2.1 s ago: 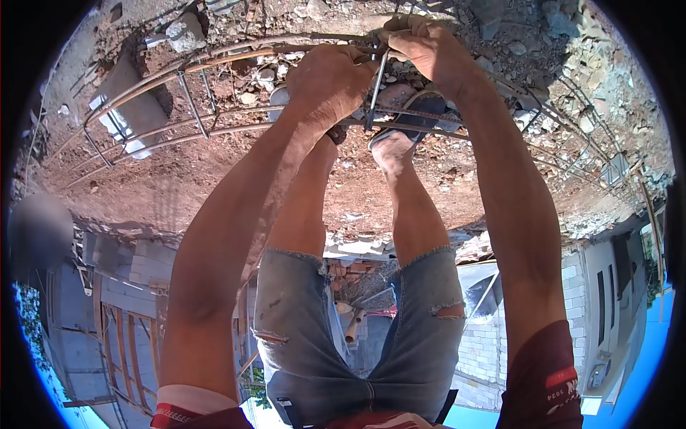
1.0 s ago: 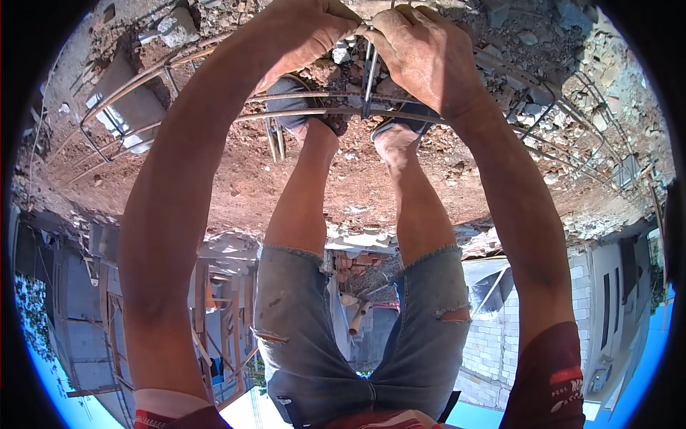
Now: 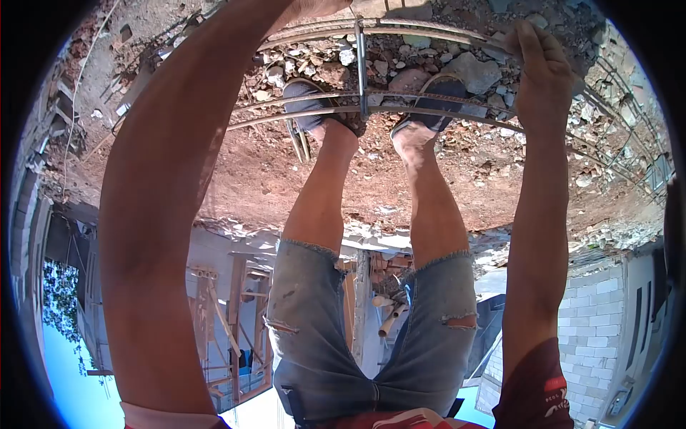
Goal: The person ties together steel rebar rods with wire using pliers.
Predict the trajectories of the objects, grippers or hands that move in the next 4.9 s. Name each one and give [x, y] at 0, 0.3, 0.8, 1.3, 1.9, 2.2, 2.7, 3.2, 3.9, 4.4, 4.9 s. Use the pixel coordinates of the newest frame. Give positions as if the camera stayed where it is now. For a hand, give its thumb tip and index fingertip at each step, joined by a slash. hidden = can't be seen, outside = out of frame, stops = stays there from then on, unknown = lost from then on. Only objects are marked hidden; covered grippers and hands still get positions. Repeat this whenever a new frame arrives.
long-handled steel pliers: [297, 137] hidden hidden hidden [310, 236] [423, 151] outside outside outside outside outside
left hand: [330, 5]/outside [284, 124]/[290, 111] [298, 111]/[287, 115] [302, 120]/[293, 117] [301, 239]/[304, 218] [382, 157]/[391, 131] [334, 116]/[353, 101] [307, 116]/[329, 99] [361, 72]/[403, 61] outside outside
right hand: [521, 28]/[511, 27] [474, 148]/[458, 144] [384, 175]/[383, 177] [354, 180]/[356, 181] [332, 225]/[321, 171] [426, 188]/[426, 160] outside outside outside outside outside

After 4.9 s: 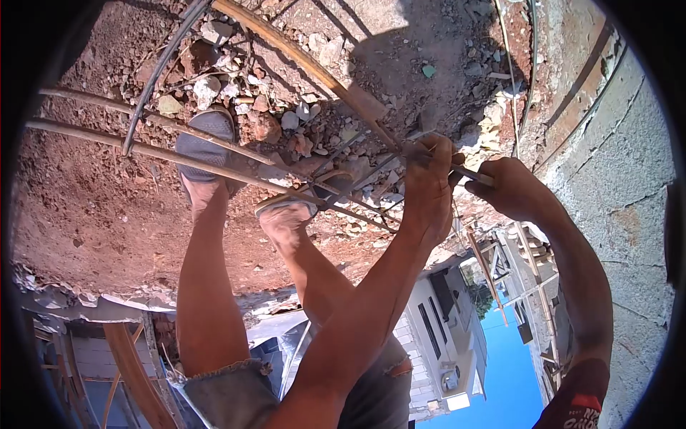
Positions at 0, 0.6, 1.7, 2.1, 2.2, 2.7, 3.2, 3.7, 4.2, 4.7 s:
long-handled steel pliers: [463, 172] [463, 170] [464, 172] [463, 179] [460, 186] [412, 248] [357, 368] [310, 268] [363, 244] [363, 244]
left hand: [450, 149]/[448, 145] [431, 129]/[450, 144] [445, 133]/[458, 160] [453, 143]/[463, 164] [445, 146]/[455, 169] [438, 228]/[438, 246] [385, 358]/[369, 358] [311, 269]/[302, 260] [365, 242]/[366, 233] [394, 217]/[400, 212]
right hand: [472, 187]/[488, 191] [476, 179]/[483, 164] [486, 193]/[494, 190] [493, 204]/[498, 197] [492, 205]/[500, 201] [415, 292]/[412, 261] [370, 372]/[380, 360] [353, 298]/[346, 295] [367, 254]/[364, 250] [371, 247]/[368, 243]

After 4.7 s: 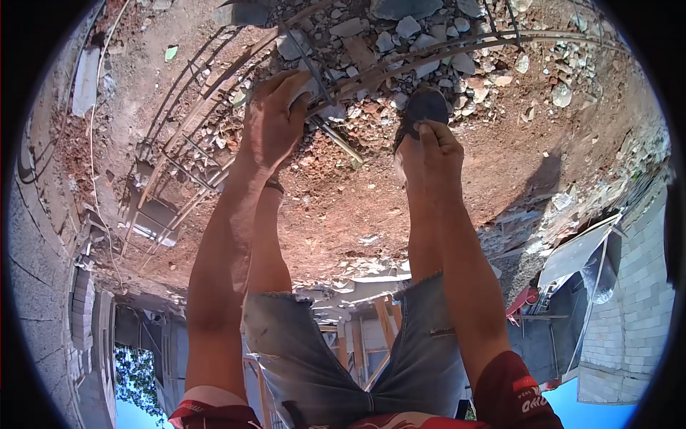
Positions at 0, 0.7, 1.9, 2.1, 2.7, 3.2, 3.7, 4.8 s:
thin tie wire piece: hidden [370, 115] [353, 139] [353, 140] [347, 123] [346, 114] [334, 99] [350, 94]
left hand: [303, 95]/[309, 77] [290, 106]/[309, 84] [350, 147]/[345, 141] [348, 144]/[342, 132] [340, 123]/[347, 123] [329, 127]/[337, 121] [330, 125]/[328, 109] [342, 121]/[338, 105]
right hand: [422, 124]/[414, 121] [381, 111]/[372, 114] [363, 147]/[358, 146] [361, 156]/[358, 150] [348, 134]/[348, 123] [363, 129]/[359, 115] [349, 76]/[342, 65] [349, 64]/[354, 62]

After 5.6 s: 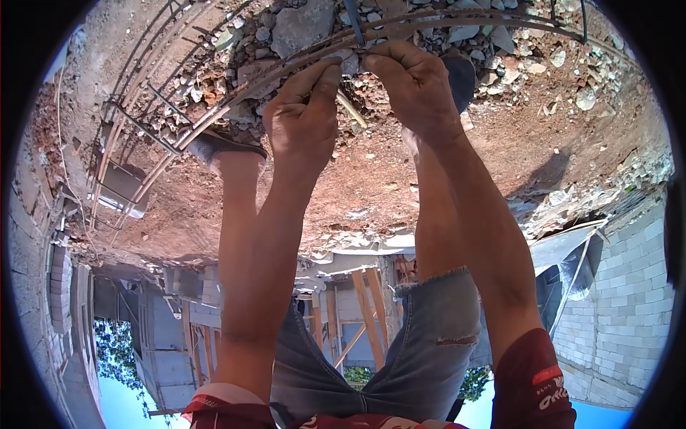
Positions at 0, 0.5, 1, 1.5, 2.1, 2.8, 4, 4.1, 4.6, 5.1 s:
long-handled steel pliers: [349, 107] [349, 107] [329, 84] [401, 120] [385, 105] [380, 127] [465, 63] [466, 79] [403, 118] [391, 141]
thin tie wire piece: [354, 56] [364, 47] [348, 68] [371, 55] [365, 52] hidden hidden hidden hidden hidden
left hand: [342, 75]/[341, 63] [405, 57]/[418, 75] [336, 84]/[356, 90] [391, 79]/[350, 74] [404, 80]/[391, 92] [401, 89]/[389, 110] [401, 9]/[433, 25] [415, 19]/[436, 38] [408, 65]/[414, 102] [374, 56]/[427, 113]
right hand: [372, 58]/[365, 61] [394, 43]/[399, 48] [338, 114]/[353, 108] [428, 167]/[422, 177] [415, 169]/[404, 181] [376, 177]/[371, 178] [516, 93]/[527, 86] [503, 124]/[520, 115] [400, 181]/[424, 166] [393, 180]/[416, 180]

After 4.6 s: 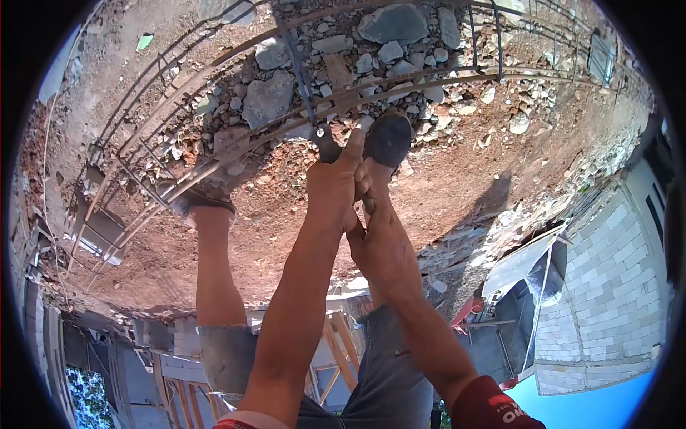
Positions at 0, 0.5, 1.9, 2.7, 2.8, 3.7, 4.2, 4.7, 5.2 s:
long-handled steel pliers: [348, 177] [336, 196] [329, 144] stops
thin tie wire piece: hidden hidden hidden hidden hidden hidden [272, 25] [290, 13] [302, 33]
left hand: [349, 138]/[354, 166] [323, 136]/[363, 175] [245, 37]/[235, 46] outside/[269, 14] outside/[271, 14] [299, 29]/[290, 19] [278, 25]/[262, 14] [266, 37]/[290, 5] [278, 40]/[295, 24]
right hand: [348, 228]/[367, 214] [342, 228]/[361, 225] [373, 80]/[374, 74] [337, 36]/[345, 34] [337, 35]/[347, 34] outside [281, 1]/[292, 20] [309, 2]/[309, 10] [324, 42]/[328, 33]

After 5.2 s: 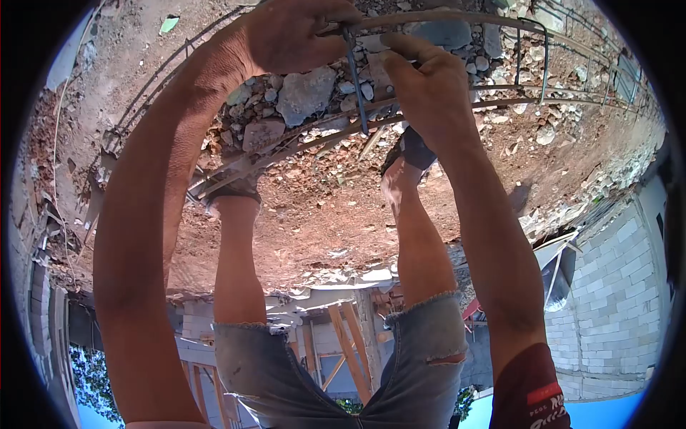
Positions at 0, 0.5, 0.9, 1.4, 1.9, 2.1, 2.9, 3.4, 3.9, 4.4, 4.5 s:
long-handled steel pliers: [367, 146] [367, 146] [367, 146] [367, 146] [367, 146] [367, 146] [360, 128] [402, 196] [503, 182] outside outside
thin tie wire piece: [362, 34] [340, 43] [349, 29] [338, 26] [336, 28] hidden hidden hidden hidden [351, 24] [351, 24]
left hand: [338, 39]/[355, 23] [333, 65]/[334, 43] [335, 30]/[327, 22] [324, 30]/[318, 15] [329, 60]/[324, 50] [357, 53]/[356, 39] [216, 124]/[205, 112] [400, 234]/[352, 202] [539, 165]/[508, 150] outside outside
right hand: [387, 47]/[387, 37] [367, 38]/[345, 34] [369, 30]/[358, 26] [347, 26]/[356, 22] [357, 10]/[356, 12] [385, 12]/[380, 21] [372, 130]/[383, 132] [429, 230]/[427, 231] [520, 228]/[507, 188] outside unknown

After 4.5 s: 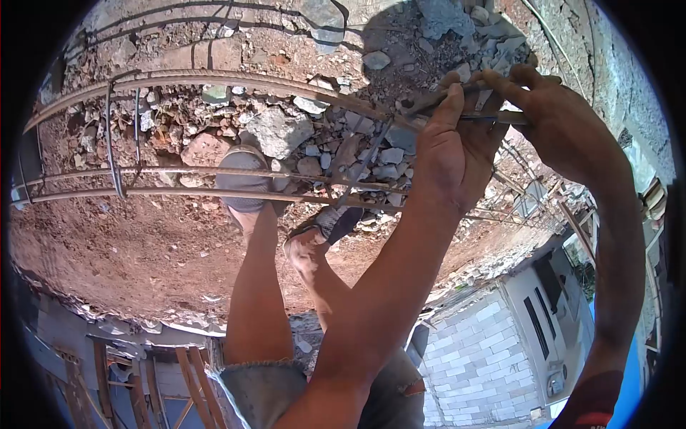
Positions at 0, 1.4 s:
long-handled steel pliers: [466, 105] [459, 82]
left hand: [453, 88]/[464, 79] [416, 71]/[448, 61]
right hand: [524, 111]/[494, 73] [516, 74]/[511, 56]

